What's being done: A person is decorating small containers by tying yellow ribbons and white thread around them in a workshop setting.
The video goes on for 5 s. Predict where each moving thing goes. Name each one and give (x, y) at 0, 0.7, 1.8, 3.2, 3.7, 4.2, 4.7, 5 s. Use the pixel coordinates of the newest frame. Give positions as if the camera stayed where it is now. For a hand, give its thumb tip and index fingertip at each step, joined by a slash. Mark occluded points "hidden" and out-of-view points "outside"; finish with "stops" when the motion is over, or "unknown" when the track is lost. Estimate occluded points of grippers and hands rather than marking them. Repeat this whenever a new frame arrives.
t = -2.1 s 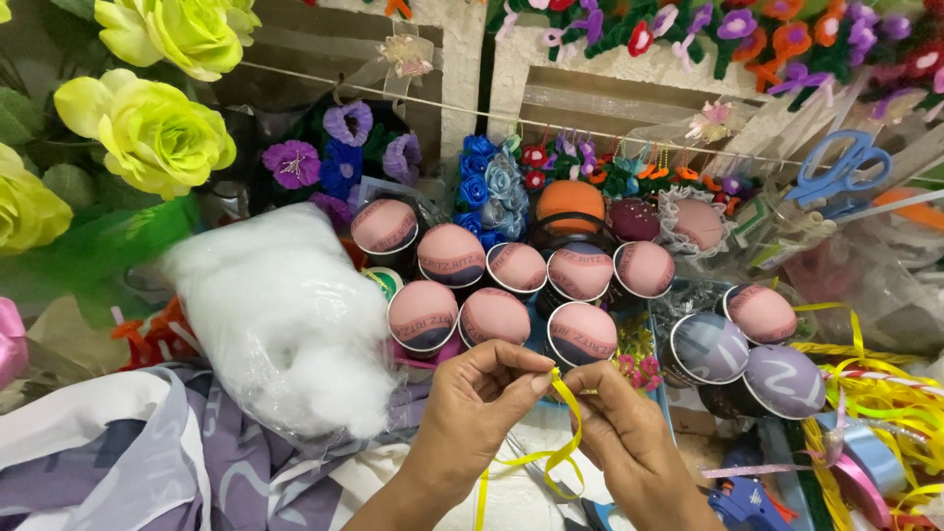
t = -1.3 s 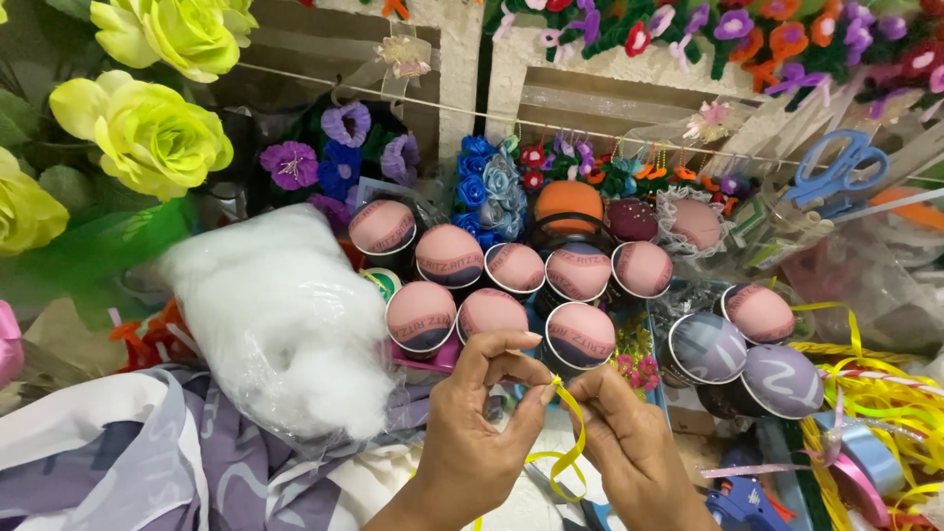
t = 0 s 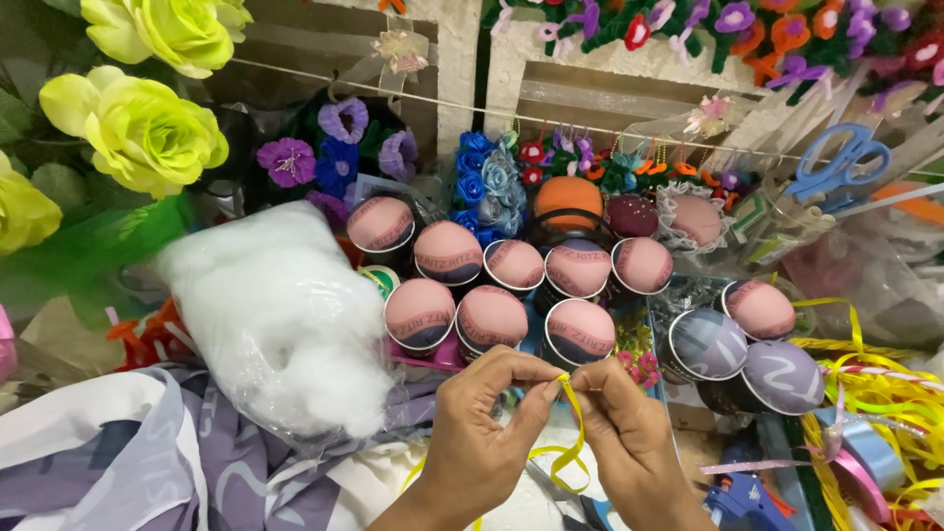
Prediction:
yellow ribbon strip: (580, 428) (574, 429) (569, 486) (463, 405) (455, 432) outside (485, 530) (485, 526)
left hand: (551, 382)/(562, 384) (544, 383)/(552, 382) (550, 402)/(549, 410) (426, 315)/(427, 324) (439, 373)/(450, 369) (456, 516)/(462, 522) (504, 468)/(505, 475) (510, 465)/(511, 470)

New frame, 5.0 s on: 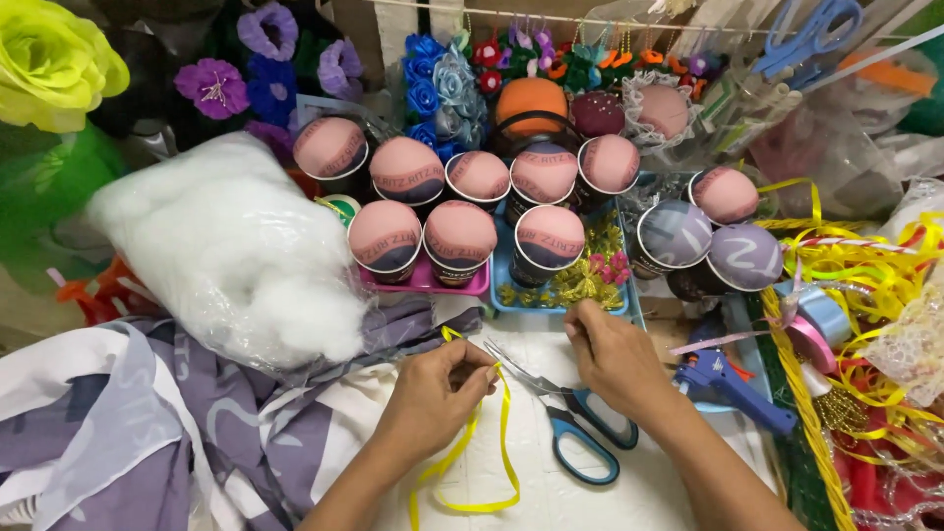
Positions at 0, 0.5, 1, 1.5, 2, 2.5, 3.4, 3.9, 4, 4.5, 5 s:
yellow ribbon strip: (472, 428) (509, 430) (503, 426) (499, 425) (488, 424) (485, 422) (469, 424) stops
right hand: (574, 331)/(577, 331) (568, 352)/(560, 345) (619, 322)/(612, 311) (582, 344)/(580, 350) (593, 349)/(582, 346) (586, 346)/(582, 344) (532, 369)/(536, 372) (558, 416)/(551, 399) (559, 435)/(546, 416) (556, 420)/(541, 412) (534, 372)/(530, 375)

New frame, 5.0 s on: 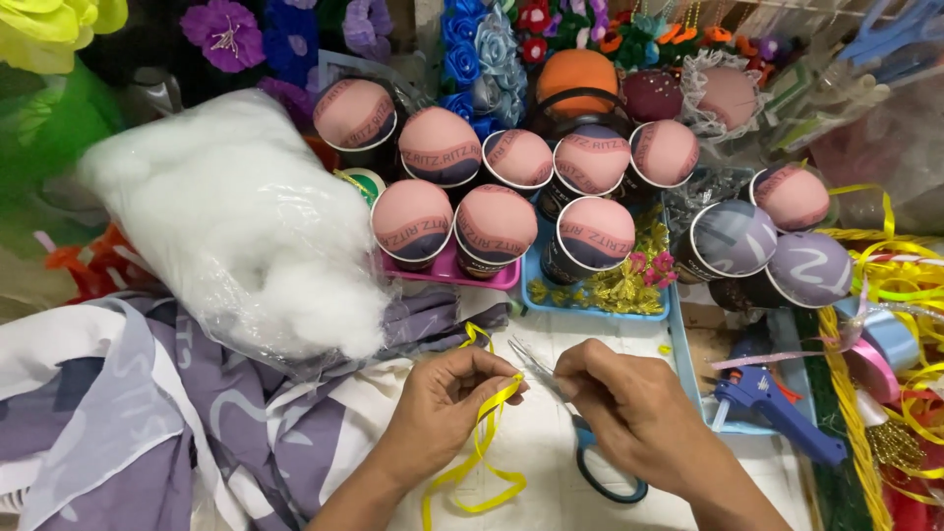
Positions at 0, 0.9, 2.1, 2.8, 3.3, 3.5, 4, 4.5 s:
yellow ribbon strip: (487, 437) (508, 427) (517, 431) (521, 430) (515, 429) stops
right hand: (571, 383)/(566, 386) (565, 381)/(562, 391) (573, 384)/(568, 394) (574, 386)/(566, 394) (560, 384)/(556, 394) (557, 385)/(555, 396) stops

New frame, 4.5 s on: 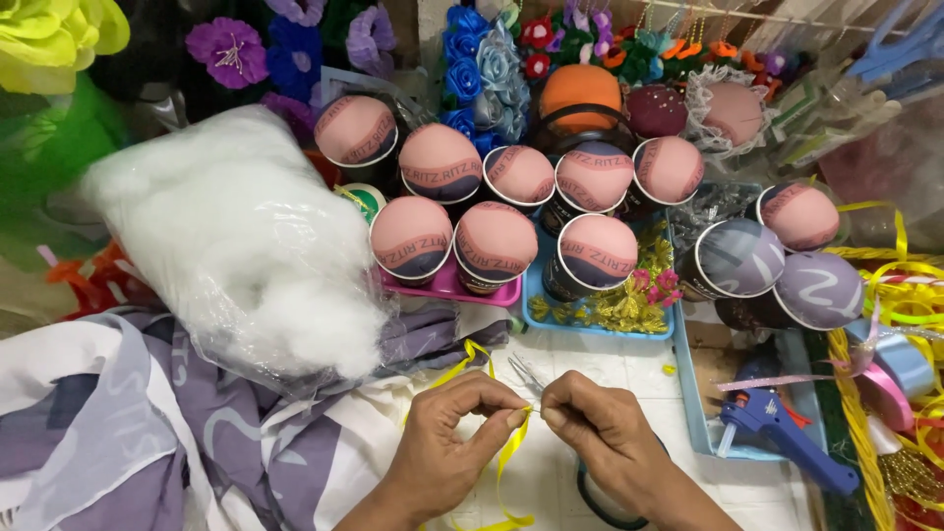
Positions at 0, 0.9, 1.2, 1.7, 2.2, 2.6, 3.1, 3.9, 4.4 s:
yellow ribbon strip: (507, 450) (503, 447) (499, 446) (495, 440) (495, 437) (503, 452) (510, 461) (476, 473) (476, 475)
needle with white thread: (537, 412) (537, 414) hidden hidden hidden hidden hidden (762, 355) hidden
left hand: (518, 409)/(523, 413) (521, 411)/(526, 413) (524, 413)/(526, 415) (516, 404)/(519, 405) (523, 404)/(526, 405) (528, 413)/(527, 416) (534, 424)/(532, 432) (522, 423)/(520, 416) (521, 423)/(519, 411)
right hand: (549, 410)/(551, 422) (546, 412)/(547, 422) (545, 413)/(549, 424) (542, 408)/(553, 423) (531, 408)/(536, 424) (542, 406)/(541, 407) (581, 384)/(579, 394) outside unknown

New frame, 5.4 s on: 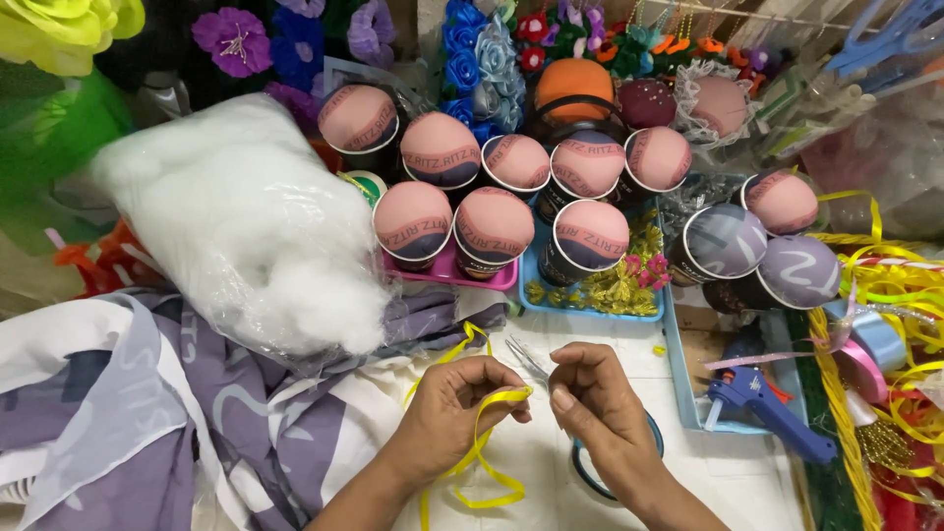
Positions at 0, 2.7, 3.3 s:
left hand: (524, 400)/(522, 393) (497, 378)/(496, 366) (511, 385)/(505, 378)

